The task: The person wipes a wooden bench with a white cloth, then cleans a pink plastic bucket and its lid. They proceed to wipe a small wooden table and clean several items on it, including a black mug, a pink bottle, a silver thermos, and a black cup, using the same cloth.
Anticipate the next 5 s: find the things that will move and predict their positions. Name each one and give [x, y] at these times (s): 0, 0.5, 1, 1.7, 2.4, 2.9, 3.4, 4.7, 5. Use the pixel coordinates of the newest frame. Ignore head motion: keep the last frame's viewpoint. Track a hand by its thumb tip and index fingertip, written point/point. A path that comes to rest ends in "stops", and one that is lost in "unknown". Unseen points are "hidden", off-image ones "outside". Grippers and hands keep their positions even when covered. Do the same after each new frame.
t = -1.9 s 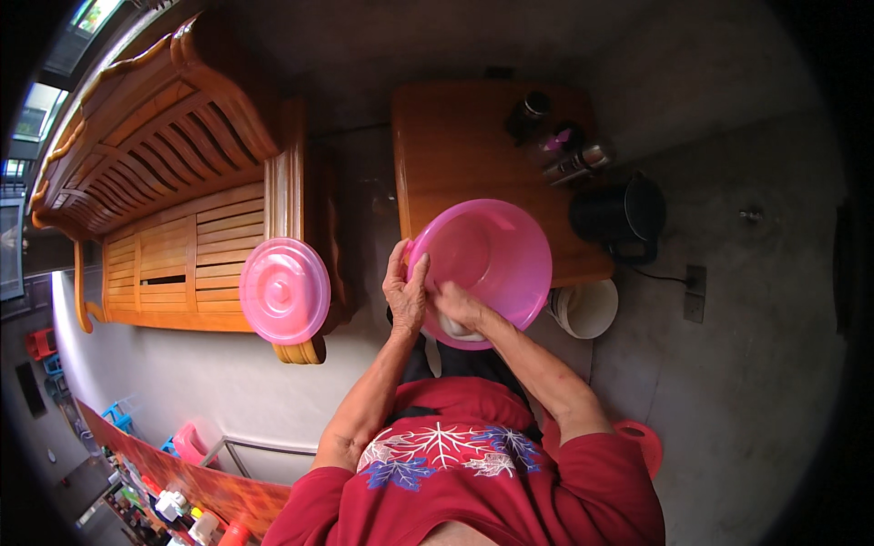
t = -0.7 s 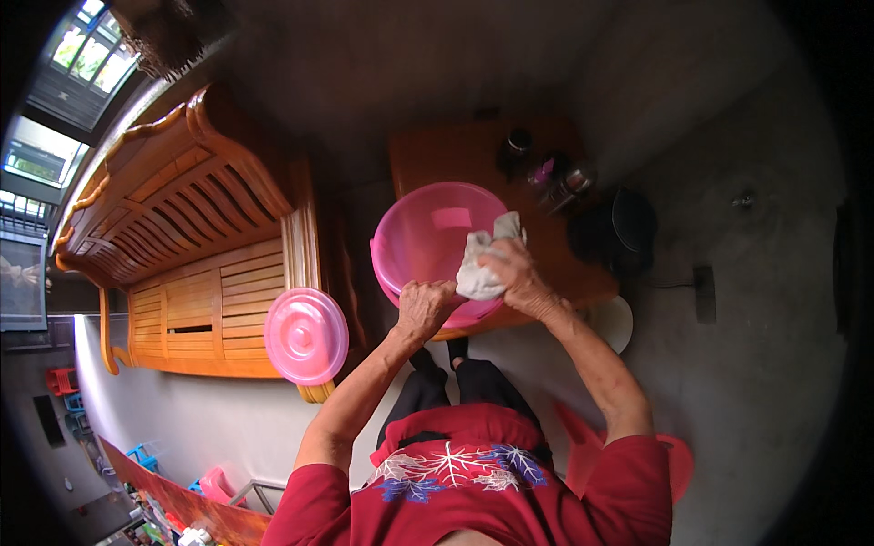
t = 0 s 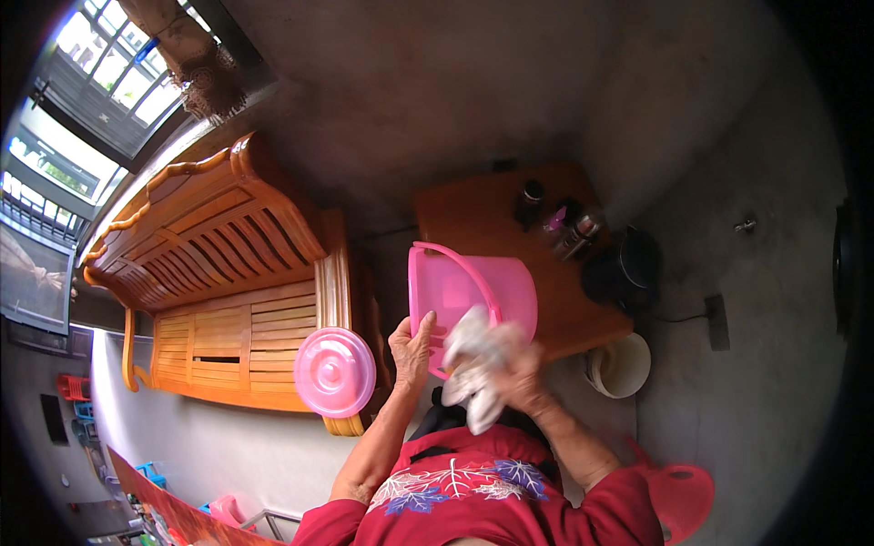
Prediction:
pink plastic bucket: [471, 300] [478, 306] [493, 362] [463, 344] [453, 356] [488, 371] [493, 332] [499, 373] [475, 372]
white cloth: [474, 363] [455, 341] [501, 348] [467, 348] [428, 348] [457, 344] [466, 349] [518, 308] [482, 350]
left hand: [427, 312]/[436, 321] [432, 332]/[436, 328] [454, 387]/[459, 378] [434, 319]/[452, 325] [427, 404]/[440, 381] [455, 421]/[465, 387] [472, 405]/[478, 374] [473, 443]/[487, 419] [450, 406]/[454, 379]
right hand: [488, 359]/[487, 337] [452, 362]/[449, 329] [474, 298]/[473, 283] [452, 369]/[445, 344] [432, 371]/[423, 345] [428, 296]/[426, 286] [469, 366]/[449, 349] [482, 288]/[476, 285] [484, 384]/[484, 365]

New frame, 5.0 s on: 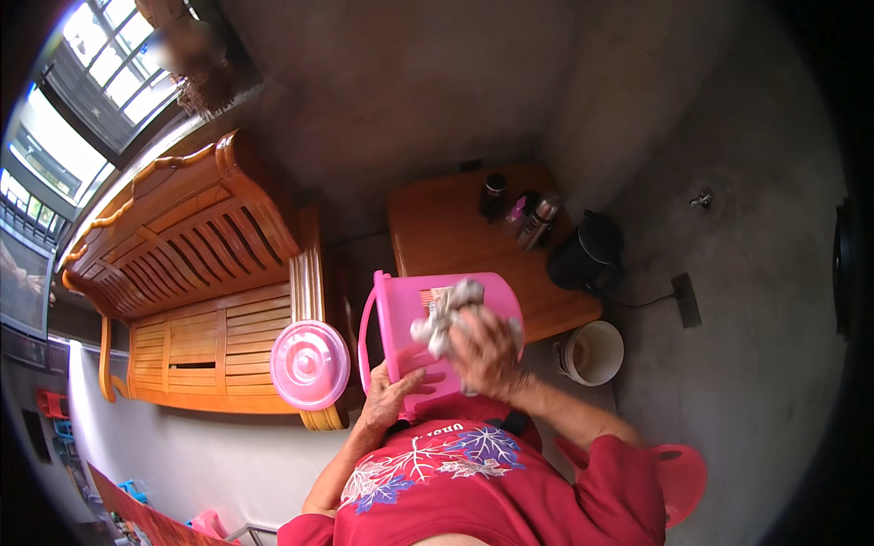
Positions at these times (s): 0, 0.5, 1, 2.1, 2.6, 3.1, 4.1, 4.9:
pink plastic bucket: [445, 339] [437, 335] [415, 333] [460, 331] [430, 330] [434, 304] [440, 338] [423, 337]
white cloth: [451, 314] [504, 280] [471, 310] [480, 315] [497, 304] [459, 334] [427, 305] [388, 296]
left hand: [423, 371]/[425, 348] [405, 372]/[402, 346] [373, 372]/[371, 345] [467, 391]/[475, 369] [460, 394]/[473, 366] [416, 290]/[405, 299] [431, 375]/[430, 354] [420, 376]/[425, 362]
right hand: [455, 349]/[452, 327] [504, 266]/[505, 260] [482, 326]/[486, 305] [474, 285]/[477, 267] [474, 286]/[481, 265] [436, 349]/[431, 333] [412, 302]/[408, 273] [391, 312]/[370, 289]

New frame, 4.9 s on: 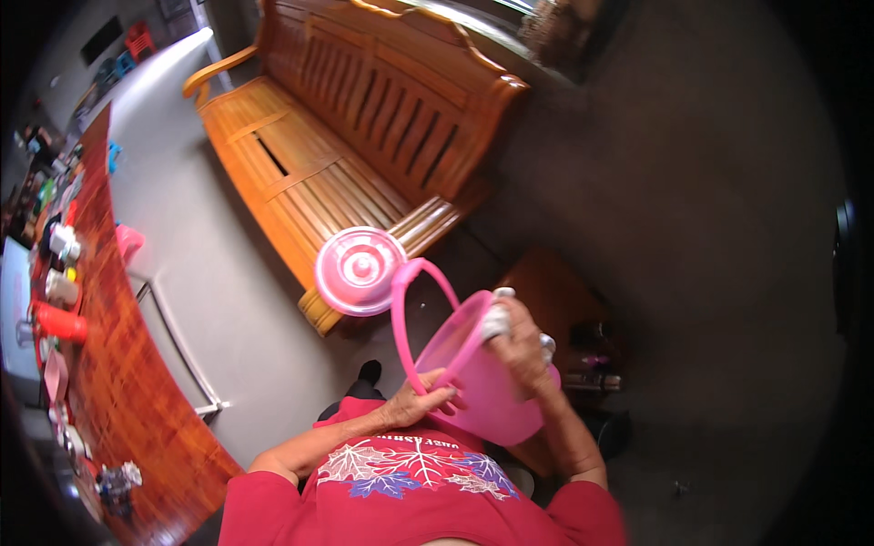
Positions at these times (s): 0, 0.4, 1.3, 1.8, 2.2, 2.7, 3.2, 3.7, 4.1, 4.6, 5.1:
pink plastic bucket: [485, 371] [487, 376] [499, 400] [487, 389] [494, 365] [495, 387] [491, 390] [482, 378] [474, 362] [483, 378] [520, 342]
white cloth: [501, 322] [518, 373] [546, 327] [531, 327] [446, 392] [530, 361] [549, 389] [559, 395] [507, 362] [536, 356] [523, 357]
left hand: [452, 391]/[462, 385] [442, 402]/[454, 395] [435, 447]/[448, 437] [438, 446]/[453, 430] [447, 398]/[461, 379] [435, 415]/[451, 409] [422, 430]/[441, 419] [435, 413]/[452, 406] [458, 395]/[474, 383] [447, 409]/[463, 404] [465, 348]/[471, 337]
right hand: [490, 333]/[496, 304] [515, 381]/[532, 354] [545, 315]/[541, 303] [535, 333]/[526, 318] [437, 412]/[438, 394] [537, 330]/[539, 312] [521, 363]/[509, 359] [564, 392]/[571, 371] [493, 383]/[507, 359] [538, 345]/[540, 326] [496, 372]/[518, 355]

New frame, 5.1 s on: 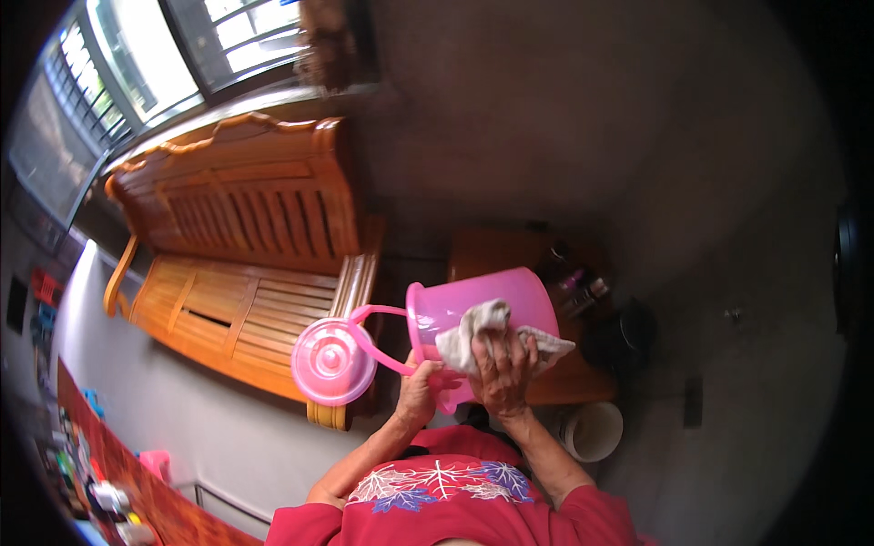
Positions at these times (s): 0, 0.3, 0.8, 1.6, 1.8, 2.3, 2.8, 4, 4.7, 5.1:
pink plastic bucket: [481, 325] [466, 336] [437, 340] [436, 296] [413, 288] [403, 301] [430, 309] [436, 286] [444, 290] [401, 264]
white cloth: [489, 336] [537, 324] [522, 349] [423, 374] [476, 371] [472, 340] [403, 297] [462, 227] [497, 260] [404, 319]
left hand: [438, 364]/[439, 350] [419, 373]/[422, 360] [376, 371]/[387, 358] [388, 316]/[396, 312] [360, 315]/[371, 310] [367, 330]/[371, 324] [386, 349]/[392, 330] [455, 347]/[451, 331] [414, 305]/[423, 300] [347, 292]/[355, 280]
right hand: [478, 364]/[482, 338] [548, 314]/[553, 291] [521, 344]/[518, 324] [437, 393]/[428, 373] [496, 374]/[488, 358] [503, 321]/[502, 292] [386, 352]/[392, 310] [464, 227]/[454, 219] [493, 261]/[503, 248] [397, 339]/[411, 322]

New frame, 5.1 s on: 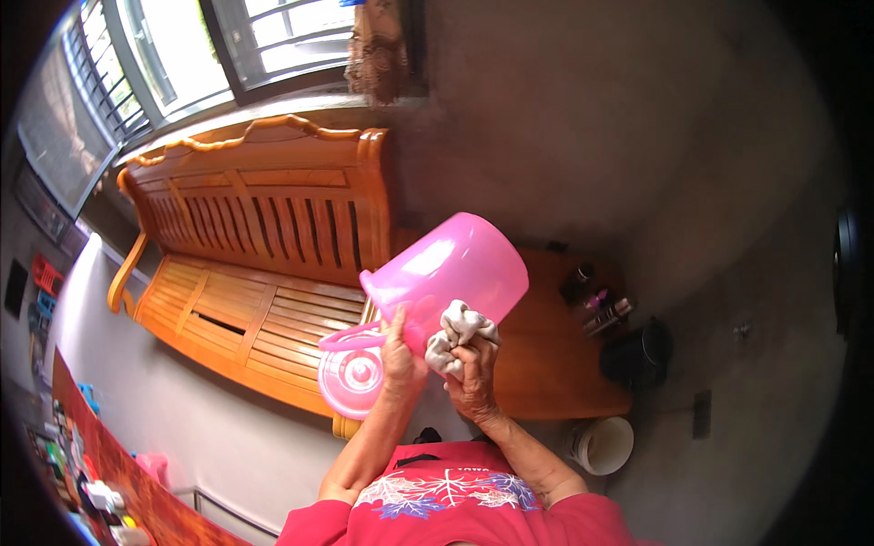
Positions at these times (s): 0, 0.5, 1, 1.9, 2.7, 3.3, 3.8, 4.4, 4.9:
pink plastic bucket: [448, 281] [443, 291] [454, 299] [516, 305] [523, 314] [530, 317] stops
round pink plastic lid: [355, 375] [355, 375] [355, 375] [355, 375] [355, 375] [355, 375] [364, 377] [375, 369] [506, 304]
white cloth: [459, 336] [484, 349] [461, 384] [576, 373] [590, 372] [587, 386] [578, 442] [542, 454] [543, 454]
left hand: [401, 308]/[406, 295] [370, 315]/[391, 302] [432, 339]/[436, 335] [535, 350]/[534, 346] [542, 360]/[540, 358] [564, 364]/[561, 336] [342, 402]/[314, 410] [333, 384]/[336, 380] [453, 328]/[457, 324]
right hand: [450, 355]/[466, 338] [502, 320]/[498, 313] [471, 376]/[467, 352] [589, 345]/[575, 348] [596, 345]/[588, 355] [594, 354]/[583, 367] [582, 420]/[574, 429] [545, 431]/[538, 441] [549, 435]/[544, 445]

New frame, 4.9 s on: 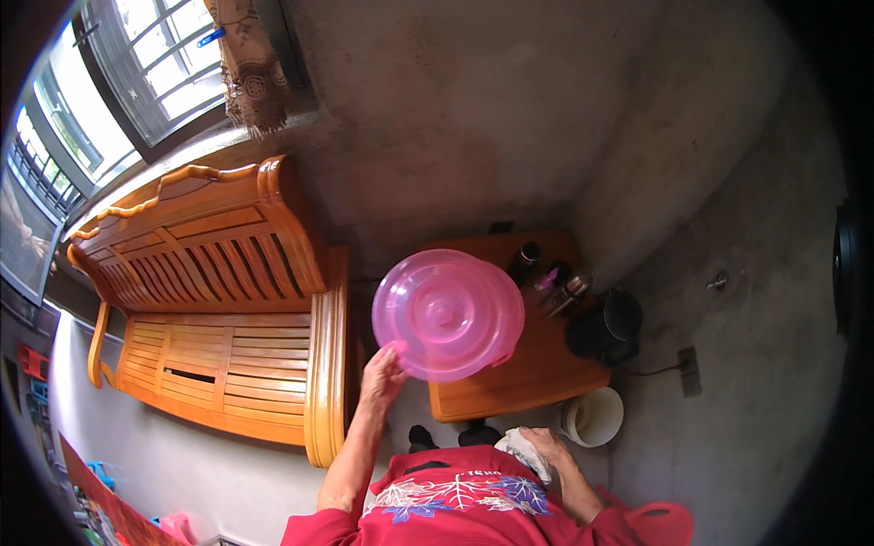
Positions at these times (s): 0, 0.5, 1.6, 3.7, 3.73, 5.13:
pink plastic bucket: [481, 317] [481, 317] [481, 317] [281, 350] [282, 351] [294, 330]
round pink plastic lid: [440, 314] [469, 312] [468, 313] [258, 335] [258, 336] [273, 325]
white cloth: [522, 450] [548, 437] [444, 306] [458, 418] [457, 420] [499, 418]
left hand: [390, 349]/[395, 343] [433, 340]/[428, 338] [438, 340]/[435, 344] [264, 367]/[265, 366] [264, 367]/[266, 366] [332, 307]/[328, 305]
right hand: [523, 431]/[521, 439] [547, 417]/[544, 425] [451, 337]/[437, 329] [451, 414]/[458, 407] [450, 415]/[458, 409] [502, 418]/[508, 411]

